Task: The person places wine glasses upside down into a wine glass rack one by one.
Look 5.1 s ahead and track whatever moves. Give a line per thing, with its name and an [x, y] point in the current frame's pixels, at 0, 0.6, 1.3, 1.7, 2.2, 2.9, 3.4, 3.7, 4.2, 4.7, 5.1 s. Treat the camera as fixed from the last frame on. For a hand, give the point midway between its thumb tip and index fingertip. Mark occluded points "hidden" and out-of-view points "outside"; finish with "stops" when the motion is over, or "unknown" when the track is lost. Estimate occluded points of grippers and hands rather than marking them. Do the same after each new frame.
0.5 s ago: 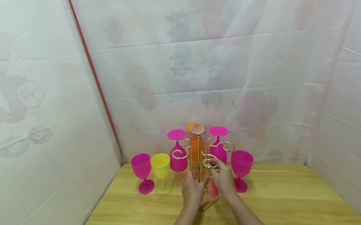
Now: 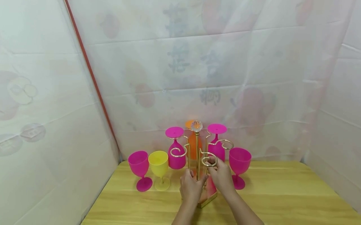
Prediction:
pink plastic wine glass: [240, 165] [240, 165] [240, 165] [240, 165] [240, 165] [240, 165] [235, 165] [234, 165] [234, 168] [235, 171] [234, 175]
left hand: [204, 178] [203, 178] [195, 163] stops
right hand: [208, 164] [208, 163] [208, 164] [208, 164] [221, 158] [229, 155] [227, 154] [228, 155] [230, 156] [235, 157] [237, 158]

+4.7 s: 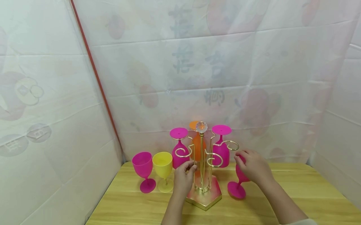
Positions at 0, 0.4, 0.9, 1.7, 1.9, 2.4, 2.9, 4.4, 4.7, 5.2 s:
pink plastic wine glass: [243, 172] [242, 176] [237, 178] [234, 179] [233, 179] [235, 178] [234, 178] [234, 178] [233, 178] [231, 180]
left hand: [199, 166] [199, 166] [199, 166] [199, 166] [199, 166] [196, 163] [210, 170] [229, 177] [230, 174] [228, 171]
right hand: [240, 159] [242, 159] [246, 161] [246, 162] [245, 163] [247, 162] [246, 162] [238, 166] [237, 167] [234, 167]

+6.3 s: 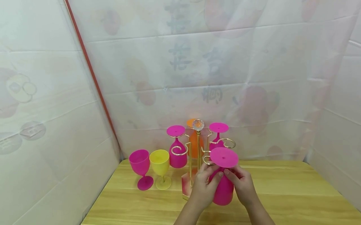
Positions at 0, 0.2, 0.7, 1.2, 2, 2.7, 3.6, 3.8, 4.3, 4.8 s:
pink plastic wine glass: [223, 182] [224, 183] [224, 181] [224, 177] [226, 175] [224, 173] [223, 169] [222, 168] stops
left hand: [227, 171] [227, 171] [227, 170] [229, 175] [231, 181] [229, 178] [230, 173] stops
right hand: [227, 168] [227, 168] [229, 167] [231, 164] [235, 163] [232, 163] [228, 157] [227, 155] stops

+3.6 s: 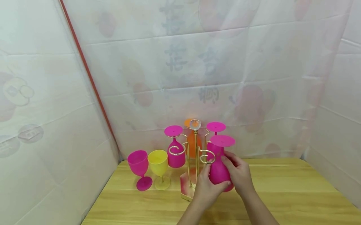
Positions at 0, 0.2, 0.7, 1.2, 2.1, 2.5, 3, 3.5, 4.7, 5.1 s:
left hand: [228, 172] [227, 171] [228, 171] [228, 171] [230, 171] [228, 171] [228, 170] [228, 170] [205, 167] [196, 164]

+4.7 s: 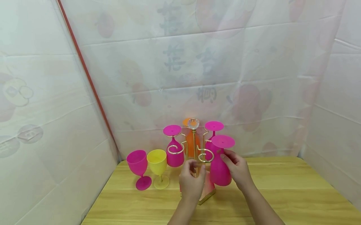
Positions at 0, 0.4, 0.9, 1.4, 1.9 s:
left hand: [204, 166] [195, 162] [195, 167] [195, 171] [195, 171]

